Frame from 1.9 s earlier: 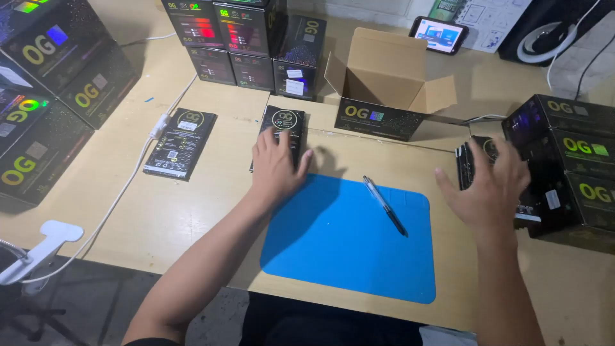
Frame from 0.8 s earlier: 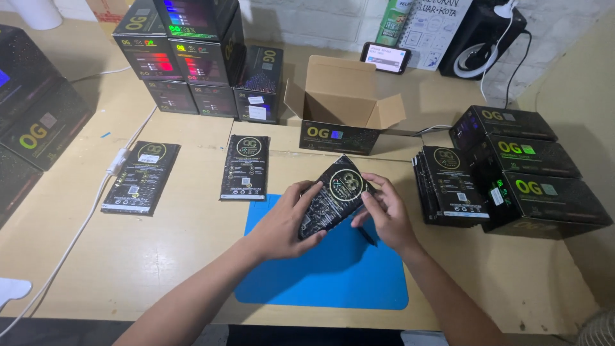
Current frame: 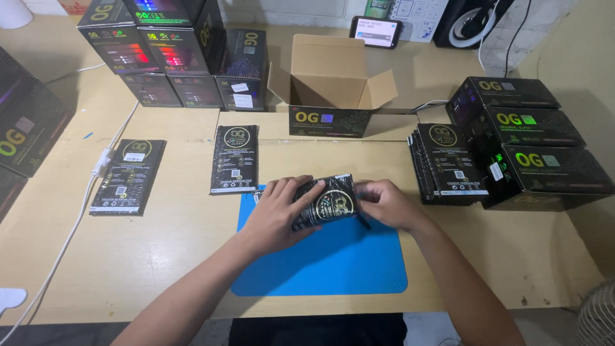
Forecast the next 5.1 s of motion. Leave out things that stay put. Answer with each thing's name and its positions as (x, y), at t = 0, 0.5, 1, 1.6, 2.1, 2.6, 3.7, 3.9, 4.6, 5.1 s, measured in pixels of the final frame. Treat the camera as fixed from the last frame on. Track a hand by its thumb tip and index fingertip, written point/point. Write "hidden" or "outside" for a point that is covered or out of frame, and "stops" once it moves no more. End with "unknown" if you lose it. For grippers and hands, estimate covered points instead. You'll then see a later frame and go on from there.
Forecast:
black OG bubble pouch: (312, 204) (309, 201) (312, 228) stops
phone display panel with flex cable: (375, 161) (386, 166) (398, 171) (351, 214) (317, 173) (326, 166) (320, 167) (321, 166) (373, 132) (372, 131)
left hand: (315, 228)/(325, 182) (315, 229)/(318, 175) (321, 265)/(322, 212) (326, 227)/(340, 214) (303, 200)/(311, 191) (326, 225)/(327, 220) (324, 219)/(322, 223) (329, 217)/(323, 218) (326, 222)/(334, 195) (330, 230)/(330, 220)
right hand: (348, 202)/(343, 201) (419, 146)/(409, 152) (445, 146)/(433, 153) (367, 175)/(361, 187) (332, 212)/(328, 211) (335, 208)/(332, 209) (327, 202)/(328, 208) (322, 202)/(327, 208) (367, 174)/(363, 172) (372, 165)/(368, 157)

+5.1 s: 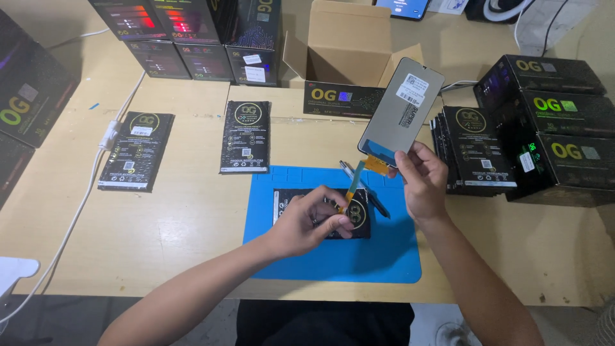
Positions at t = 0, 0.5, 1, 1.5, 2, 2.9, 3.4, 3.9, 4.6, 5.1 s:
phone display panel with flex cable: (401, 113) (387, 117) (375, 128) (334, 159) (331, 173) (318, 150) (325, 157) (340, 163) (338, 162) (338, 157)
left hand: (349, 221)/(349, 210) (351, 237)/(355, 229) (349, 237)/(352, 226) (337, 201)/(346, 198) (336, 201)/(343, 198) (269, 148)/(277, 150) (277, 152)/(284, 153) (327, 188)/(326, 171) (314, 182)/(319, 173) (303, 187)/(310, 169)
right hand: (398, 152)/(393, 142) (385, 153)/(379, 153) (376, 161)/(372, 158) (350, 185)/(340, 181) (352, 190)/(339, 198) (369, 175)/(369, 171) (372, 181)/(371, 175) (386, 163)/(391, 158) (372, 216)/(372, 216) (399, 191)/(398, 191)

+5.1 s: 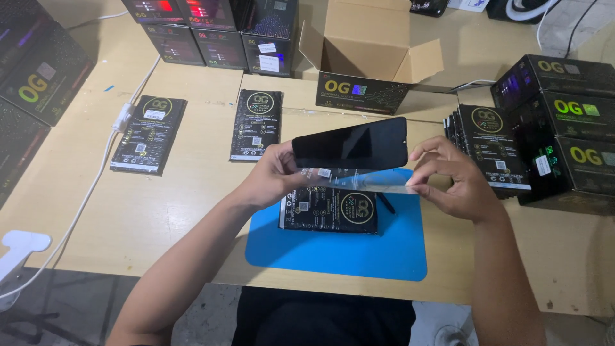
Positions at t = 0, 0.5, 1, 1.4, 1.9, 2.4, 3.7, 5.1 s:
phone display panel with flex cable: (350, 147) (346, 158) (344, 161) (346, 177) (348, 181) (350, 181) (344, 180) (340, 151)
left hand: (313, 176)/(320, 159) (318, 177)/(328, 157) (314, 175)/(330, 139) (319, 186)/(330, 174) (309, 167)/(316, 175) (313, 162)/(322, 173) (311, 158)/(320, 177) (307, 146)/(321, 150)
right hand: (410, 185)/(409, 184) (397, 202)/(400, 200) (397, 185)/(400, 182) (395, 175)/(398, 176) (404, 159)/(400, 165) (409, 159)/(404, 165) (403, 153)/(393, 154) (409, 148)/(412, 147)

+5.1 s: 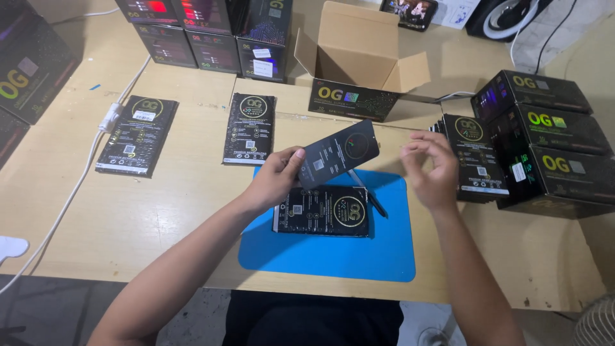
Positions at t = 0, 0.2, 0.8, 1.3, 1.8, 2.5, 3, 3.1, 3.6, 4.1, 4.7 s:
phone display panel with flex cable: (336, 155) (343, 154) (346, 154) (350, 150) (365, 170) (348, 190) (355, 187) (353, 189) (346, 194) (350, 191) (344, 179)
left hand: (305, 149)/(318, 153) (309, 154)/(325, 157) (317, 160)/(332, 154) (307, 159)/(325, 154) (339, 180)/(349, 179) (345, 179)/(338, 207) (354, 196)/(353, 205) (350, 190)/(351, 206) (343, 185)/(326, 211) (350, 190)/(343, 209) (338, 181)/(344, 188)
right hand: (401, 152)/(404, 151) (352, 182)/(348, 163) (351, 180)/(342, 163) (416, 144)/(406, 125) (373, 170)/(371, 156) (355, 182)/(354, 181) (361, 179)/(358, 182) (358, 182)/(356, 184) (352, 187)/(349, 191) (360, 185)/(350, 182) (351, 181)/(352, 186)

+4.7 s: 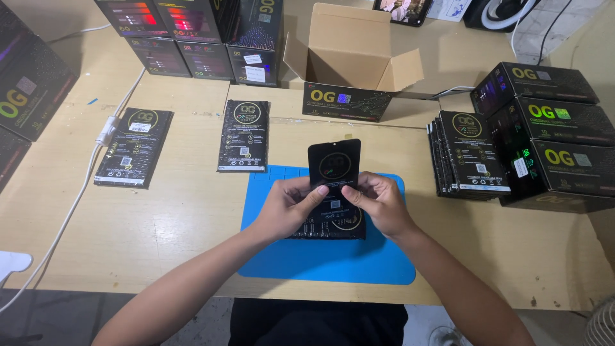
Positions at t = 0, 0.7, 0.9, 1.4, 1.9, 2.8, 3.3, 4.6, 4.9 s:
phone display panel with flex cable: (333, 185) (330, 177) (327, 175) (323, 173) (322, 172) (342, 219) (338, 193) (342, 147) (339, 149)
left hand: (326, 188)/(333, 195) (317, 181)/(320, 199) (315, 180)/(318, 196) (313, 179)/(316, 197) (308, 177)/(313, 193) (337, 203)/(355, 214) (317, 174)/(344, 189) (332, 202)/(343, 218) (335, 202)/(337, 214)
right hand: (340, 188)/(342, 192) (339, 192)/(330, 191) (347, 187)/(335, 187) (335, 194)/(328, 193) (333, 207)/(328, 198) (342, 199)/(335, 176) (350, 182)/(359, 178) (355, 190)/(346, 166) (350, 191)/(344, 167)

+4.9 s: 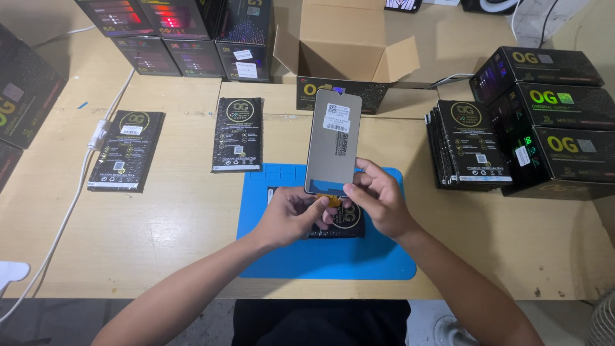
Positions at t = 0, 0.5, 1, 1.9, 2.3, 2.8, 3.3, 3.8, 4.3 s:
phone display panel with flex cable: (333, 144) (347, 134) (386, 112) (317, 173) (316, 213) (315, 216) (321, 220) (335, 228) (333, 228)
black and clear pen: (354, 185) (354, 185) (354, 185) (354, 185) (354, 185) (354, 185) (367, 192) (346, 200) (340, 193)
left hand: (331, 200)/(334, 211) (333, 193)/(343, 199) (339, 216)/(344, 191) (273, 161)/(263, 137) (293, 185)/(302, 170) (286, 192)/(288, 190) (301, 197)/(299, 195) (312, 203)/(313, 201) (312, 204)/(314, 200)
right hand: (346, 188)/(340, 163) (353, 182)/(352, 155) (387, 149)/(388, 125) (347, 205)/(332, 182) (361, 207)/(350, 205) (368, 203)/(361, 182) (359, 193)/(356, 190) (324, 206)/(334, 204) (326, 200)/(337, 205)

